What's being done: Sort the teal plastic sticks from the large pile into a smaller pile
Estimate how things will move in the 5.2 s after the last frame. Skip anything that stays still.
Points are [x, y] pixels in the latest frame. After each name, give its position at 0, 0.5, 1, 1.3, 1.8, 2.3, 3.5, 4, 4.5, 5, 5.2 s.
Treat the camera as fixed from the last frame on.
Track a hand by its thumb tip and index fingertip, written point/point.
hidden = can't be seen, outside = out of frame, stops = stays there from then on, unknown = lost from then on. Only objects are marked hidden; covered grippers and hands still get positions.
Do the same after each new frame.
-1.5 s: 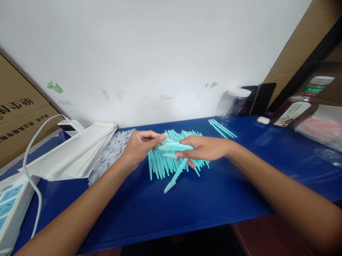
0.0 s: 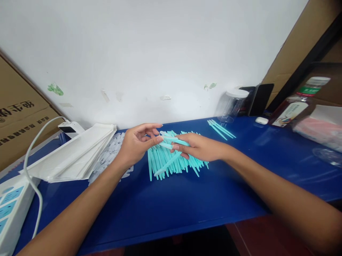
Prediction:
bunch of teal plastic sticks: [174, 142] [173, 139] [171, 140] [170, 142] [171, 142] [171, 138] [214, 119] [213, 122] [175, 135] [168, 140] [166, 139]
left hand: [164, 139]/[163, 130] [162, 135]/[164, 132] [162, 137]/[166, 137] [161, 139]/[164, 140] [162, 140]/[165, 140] [159, 133]/[166, 133] [164, 134]/[163, 135] [164, 136]/[164, 136] [171, 140]/[171, 144] [164, 132]/[164, 146] [164, 131]/[165, 139]
right hand: [173, 148]/[173, 154] [172, 145]/[171, 142] [174, 148]/[168, 135] [175, 149]/[168, 137] [177, 149]/[168, 139] [174, 144]/[171, 144] [211, 121]/[216, 125] [212, 126]/[217, 125] [172, 145]/[176, 153] [166, 142]/[168, 156] [166, 143]/[171, 150]

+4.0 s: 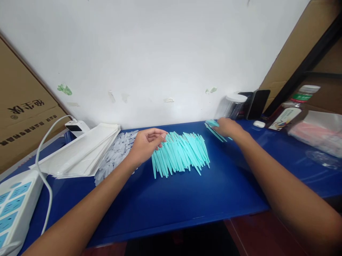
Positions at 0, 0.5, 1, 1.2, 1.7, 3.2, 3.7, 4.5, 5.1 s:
bunch of teal plastic sticks: [213, 124] [179, 133] [175, 137] [173, 137] [173, 134] [176, 136] [209, 116] [210, 128] [209, 128]
left hand: [168, 135]/[168, 136] [176, 139]/[175, 143] [169, 132]/[168, 145] [169, 130]/[169, 138] [170, 132]/[167, 139] [160, 125]/[158, 132] [157, 124]/[158, 126] [163, 128]/[162, 131] [165, 131]/[163, 134]
right hand: [212, 128]/[217, 127] [177, 144]/[180, 152] [172, 141]/[172, 154] [172, 141]/[174, 149] [174, 138]/[181, 145] [174, 146]/[181, 149] [203, 120]/[209, 126] [210, 127]/[216, 127] [207, 130]/[213, 128]

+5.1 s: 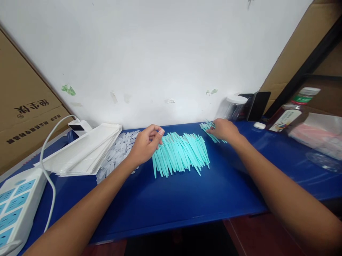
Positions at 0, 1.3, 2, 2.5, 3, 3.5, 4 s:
left hand: [165, 131]/[164, 134] [167, 138]/[166, 141] [167, 139]/[166, 142] [152, 132]/[149, 133] [139, 132]/[132, 134] [135, 133]/[125, 133] [147, 137]/[149, 137]
right hand: [208, 131]/[213, 129] [210, 130]/[211, 130] [212, 128]/[215, 129] [206, 130]/[211, 129] [196, 127]/[208, 135] [185, 148]/[201, 151] [190, 142]/[198, 147]

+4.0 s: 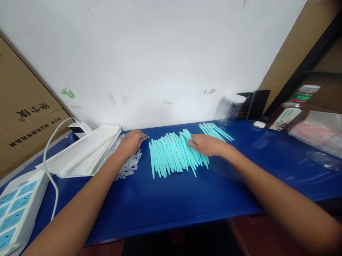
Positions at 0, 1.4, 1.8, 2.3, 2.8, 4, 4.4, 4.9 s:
bunch of teal plastic sticks: [189, 138] [178, 131] [179, 130] [177, 134] [178, 132] [178, 133] [178, 133] [177, 136]
clear plastic cap: hidden [152, 128] [152, 130] [155, 132] [160, 131] hidden [153, 128] [160, 132]
left hand: [146, 138]/[148, 138] [155, 129]/[155, 130] [158, 128]/[155, 134] [157, 130]/[150, 140] [161, 131]/[156, 136] [156, 132]/[158, 133] [155, 128]/[155, 130] [159, 130]/[156, 131]
right hand: [188, 142]/[197, 147] [179, 134]/[182, 141] [180, 132]/[181, 140] [178, 136]/[181, 144] [179, 134]/[182, 142] [180, 135]/[184, 143] [179, 136]/[184, 145] [177, 138]/[183, 147]

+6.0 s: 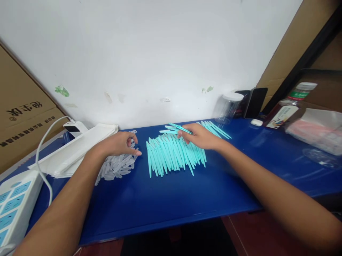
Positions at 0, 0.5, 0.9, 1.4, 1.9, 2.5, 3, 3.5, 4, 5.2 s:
bunch of teal plastic sticks: [177, 130] [177, 132] [176, 132] [174, 134] [173, 139] stops
clear plastic cap: hidden hidden hidden [154, 130] [159, 133] [160, 133] [161, 134] [159, 132] [162, 134] hidden
left hand: [141, 153]/[136, 145] [140, 139]/[137, 138] [142, 139]/[139, 139] [156, 131]/[155, 135] [159, 133]/[157, 135] [158, 133]/[158, 134] [161, 133]/[160, 132] [157, 133]/[155, 130] [158, 135]/[157, 132] [154, 129]/[156, 126]
right hand: [178, 132]/[182, 141] [178, 134]/[184, 142] [178, 134]/[186, 143] [175, 138]/[178, 146] [174, 142]/[181, 151] [175, 144]/[186, 153] [175, 144]/[187, 153] [175, 143]/[188, 153] [176, 145]/[185, 154] [176, 144]/[184, 152]

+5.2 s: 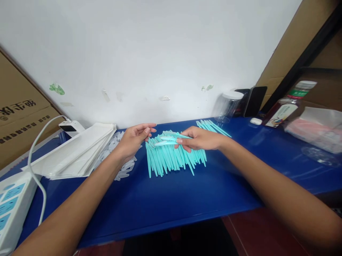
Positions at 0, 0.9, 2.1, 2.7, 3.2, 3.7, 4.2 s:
clear plastic cap: hidden [154, 130] [164, 134] [167, 135] [164, 134] [163, 135] hidden
left hand: [154, 128]/[156, 126] [159, 133]/[157, 126] [162, 136]/[161, 133] [163, 137]/[164, 135] [161, 135]/[161, 133] [160, 135]/[160, 133] [164, 139]/[164, 137]

